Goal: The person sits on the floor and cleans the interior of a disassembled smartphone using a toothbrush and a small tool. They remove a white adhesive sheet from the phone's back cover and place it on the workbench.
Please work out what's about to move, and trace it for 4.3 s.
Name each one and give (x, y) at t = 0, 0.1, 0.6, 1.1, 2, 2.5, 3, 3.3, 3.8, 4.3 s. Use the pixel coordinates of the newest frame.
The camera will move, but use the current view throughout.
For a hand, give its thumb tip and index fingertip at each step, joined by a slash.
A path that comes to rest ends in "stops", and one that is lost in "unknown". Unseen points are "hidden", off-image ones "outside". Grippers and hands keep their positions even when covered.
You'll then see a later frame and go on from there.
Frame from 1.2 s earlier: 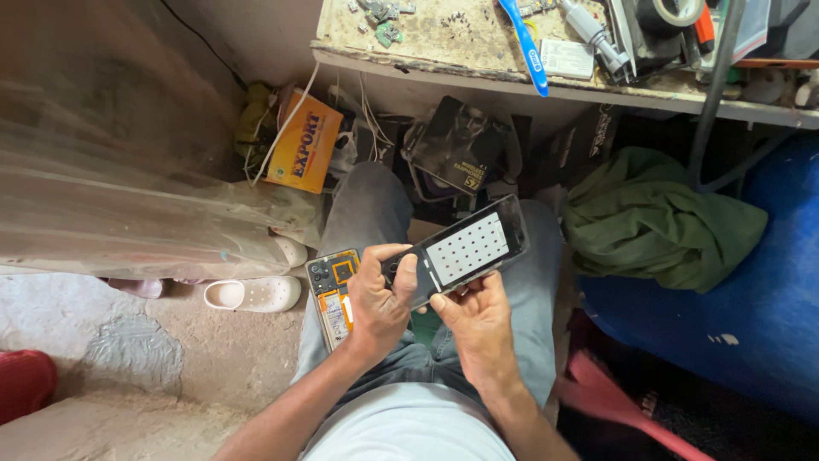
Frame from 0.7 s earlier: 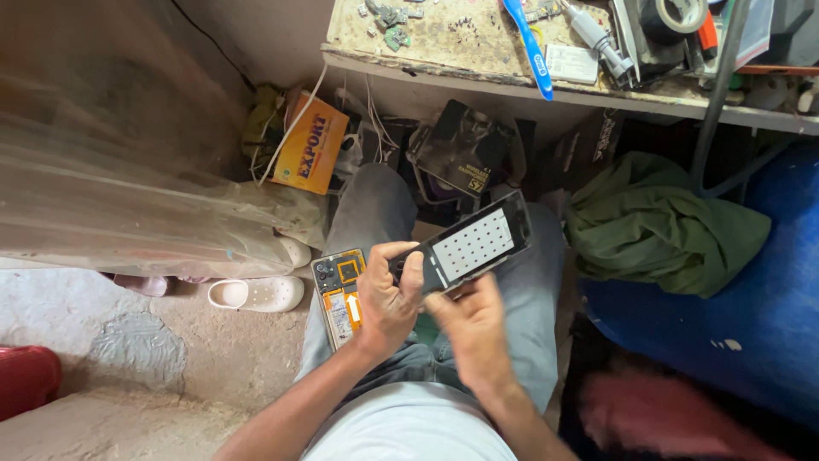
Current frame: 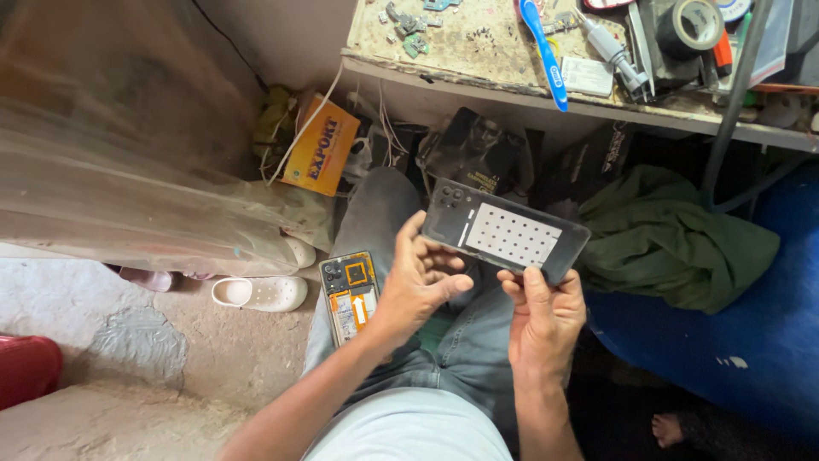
black phone back cover with white dotted sheet: (504, 233) (495, 234) (505, 235) (509, 240) (496, 257) (514, 247) (408, 265) (408, 270) (421, 264) (416, 266)
orange-edged smartphone with black screen: (802, 46) (802, 46) (802, 46) (802, 46) (802, 46) (802, 46) (802, 46) outside outside outside
left hand: (469, 280)/(429, 212) (475, 276)/(450, 229) (448, 227)/(462, 243) (447, 228)/(450, 220) (449, 220)/(446, 215) (421, 218)/(425, 226) (384, 235)/(395, 217) (394, 237)/(407, 223) (408, 231)/(419, 214) (403, 235)/(416, 216)
right hand: (533, 270)/(538, 263) (524, 274)/(529, 267) (526, 279)/(527, 267) (537, 281)/(534, 266) (527, 294)/(523, 282) (545, 279)/(541, 265) (765, 199)/(771, 187) outside outside outside

